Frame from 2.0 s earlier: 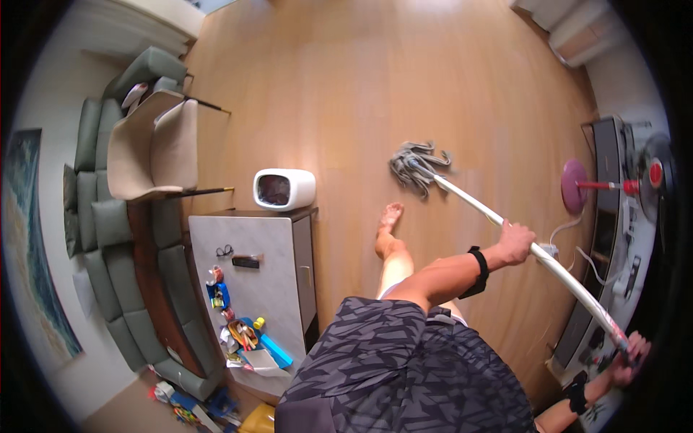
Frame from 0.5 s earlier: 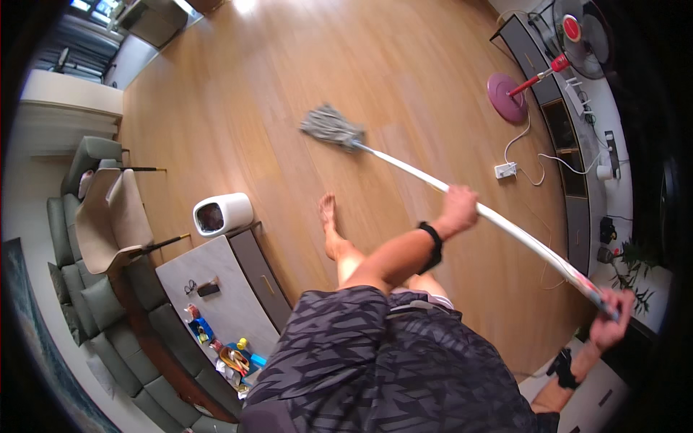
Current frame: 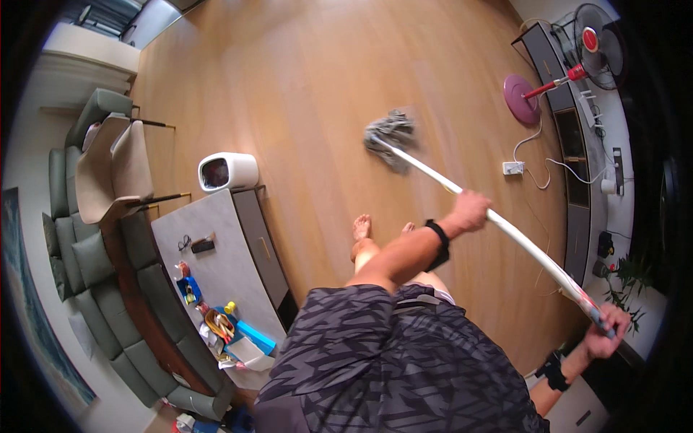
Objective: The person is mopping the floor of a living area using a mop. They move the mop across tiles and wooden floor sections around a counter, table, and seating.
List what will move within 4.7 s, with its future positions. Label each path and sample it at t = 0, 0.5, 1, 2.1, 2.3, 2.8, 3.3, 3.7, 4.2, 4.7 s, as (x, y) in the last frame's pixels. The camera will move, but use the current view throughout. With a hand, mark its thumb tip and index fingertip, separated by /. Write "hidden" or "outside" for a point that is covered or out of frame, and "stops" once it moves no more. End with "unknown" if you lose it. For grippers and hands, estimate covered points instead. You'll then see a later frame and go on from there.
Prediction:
white-handled string mop: (457, 191) (301, 166) (370, 329) (417, 202) (462, 269) (505, 368) (524, 307) (553, 172) (544, 175) (520, 300)
left hand: (479, 214)/(480, 212) (344, 157)/(337, 160) (385, 291)/(380, 286) (409, 187)/(402, 187) (452, 252)/(450, 251) (490, 373)/(492, 371) (504, 318)/(503, 316) (526, 192)/(538, 172) (472, 202)/(471, 183) (495, 303)/(496, 304)
right hand: (619, 325)/(612, 326) (496, 253)/(488, 260) (548, 314)/(541, 321) (523, 327)/(515, 333) (564, 367)/(555, 370) outside (525, 428)/(522, 427) (562, 248)/(562, 242) (533, 260)/(535, 251) (501, 416)/(503, 411)

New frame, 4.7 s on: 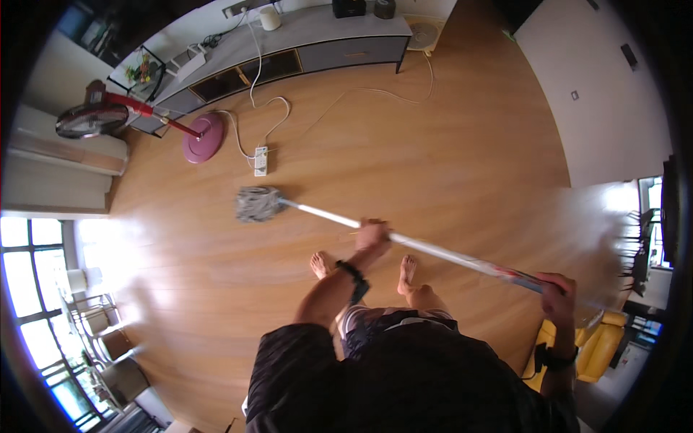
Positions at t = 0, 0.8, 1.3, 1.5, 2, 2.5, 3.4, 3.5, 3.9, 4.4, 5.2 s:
white-handled string mop: (366, 227) (355, 223) (323, 162) (305, 128) (369, 162) (526, 200) (261, 217) (277, 213) (464, 205) (533, 229) (346, 287)
white power strip: (261, 161) (261, 161) (249, 124) (247, 92) (267, 95) stops
left hand: (385, 235)/(388, 232) (382, 232)/(380, 226) (352, 171)/(351, 169) (333, 140)/(333, 139) (381, 176)/(382, 175) (527, 226)/(530, 223) (281, 224)/(279, 226) (295, 219)/(294, 222) (477, 215)/(475, 211) (539, 245)/(541, 242) (340, 283)/(339, 282)
right hand: (545, 286)/(540, 278) (555, 238)/(547, 243) (533, 197)/(521, 199) (488, 158)/(481, 161) (547, 195)/(542, 205) (631, 306)/(624, 310) (388, 187)/(392, 200) (418, 183)/(420, 196) (624, 232)/(620, 236) unknown

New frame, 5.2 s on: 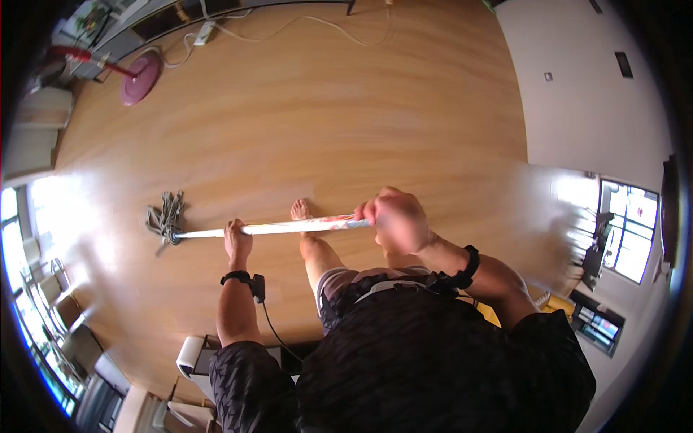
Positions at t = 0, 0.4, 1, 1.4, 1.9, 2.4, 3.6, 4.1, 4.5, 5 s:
white-handled string mop: (236, 231) (411, 178) (482, 160) (366, 41) (264, 49) (470, 108) (343, 227) (499, 202) (530, 214) (380, 246)
left hand: (246, 228)/(245, 226) (406, 187)/(404, 184) (487, 181)/(488, 179) (383, 65)/(385, 64) (268, 79)/(266, 79) (461, 126)/(459, 128) (332, 200)/(330, 198) (506, 199)/(503, 193) (541, 222)/(538, 218) (382, 222)/(382, 218)
right hand: (382, 202)/(384, 214) (564, 244)/(561, 245) (600, 290)/(591, 290) (590, 96)/(584, 99) (422, 50)/(420, 59) (599, 171)/(594, 170) (501, 253)/(502, 252) (614, 234)/(611, 232) (627, 247)/(625, 251) (549, 214)/(542, 219)

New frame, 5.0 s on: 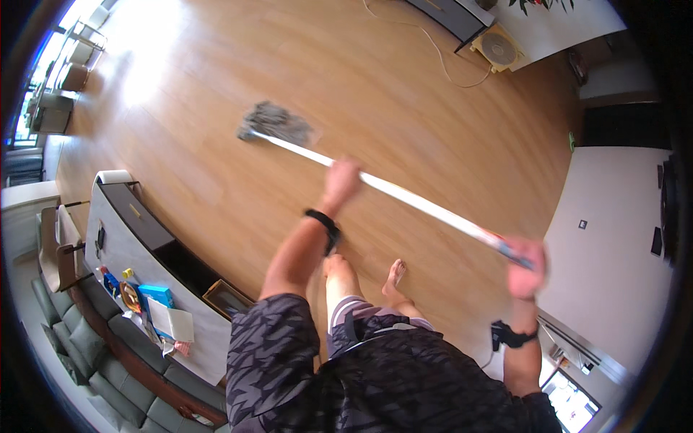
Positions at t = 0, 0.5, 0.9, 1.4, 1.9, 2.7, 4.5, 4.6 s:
white-handled string mop: (338, 167) (343, 194) (467, 283) (355, 222) (187, 217) (274, 259) (414, 274) (367, 286)
left hand: (356, 177)/(359, 176) (352, 200)/(352, 197) (488, 300)/(485, 298) (380, 234)/(382, 230) (214, 205)/(210, 202) (325, 230)/(320, 233) (437, 261)/(440, 256) (384, 266)/(384, 263)
right hand: (539, 254)/(526, 258) (506, 286)/(500, 290) (590, 356)/(588, 359) (528, 295)/(524, 300) (303, 243)/(291, 223) (521, 98)/(522, 101) (603, 306)/(596, 311) (565, 303)/(558, 309)

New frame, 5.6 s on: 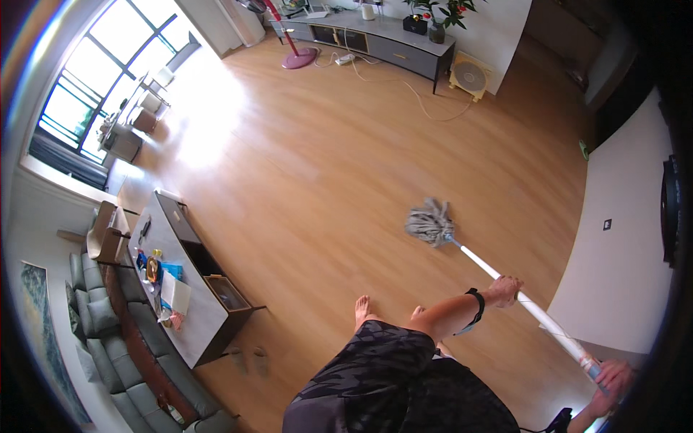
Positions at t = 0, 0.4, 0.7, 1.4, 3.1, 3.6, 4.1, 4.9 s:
white-handled string mop: (499, 279) (431, 280) (337, 291) (492, 302) (494, 234) (546, 345) (557, 270) (493, 167)
left hand: (513, 294)/(516, 290) (458, 288)/(460, 285) (368, 293)/(367, 291) (492, 312)/(494, 307) (475, 247)/(474, 241) (521, 366)/(524, 364) (546, 298)/(550, 293) (465, 179)/(462, 175)

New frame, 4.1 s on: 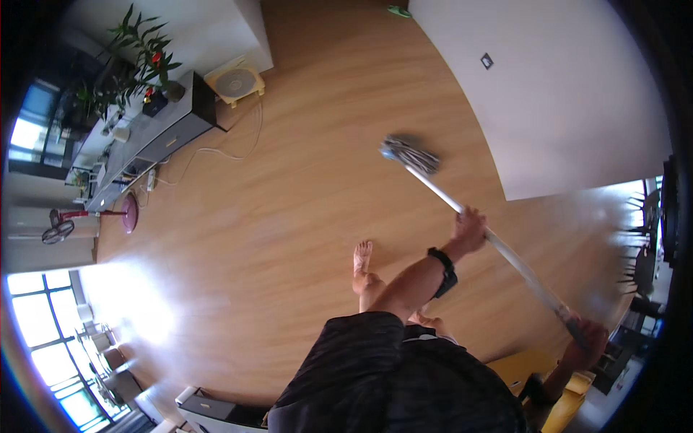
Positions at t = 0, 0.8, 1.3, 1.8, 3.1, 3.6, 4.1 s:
white-handled string mop: (466, 214) (304, 200) (476, 233) (535, 351) (482, 286) (548, 326) (440, 310)
left hand: (478, 233)/(479, 226) (306, 205)/(300, 205) (448, 225)/(446, 225) (507, 334)/(508, 329) (457, 285)/(455, 282) (537, 338)/(537, 335) (431, 303)/(427, 297)
right hand: (597, 335)/(589, 331) (405, 214)/(398, 222) (527, 332)/(521, 328) outside (563, 363)/(557, 363) (577, 432)/outside (583, 360)/(571, 368)

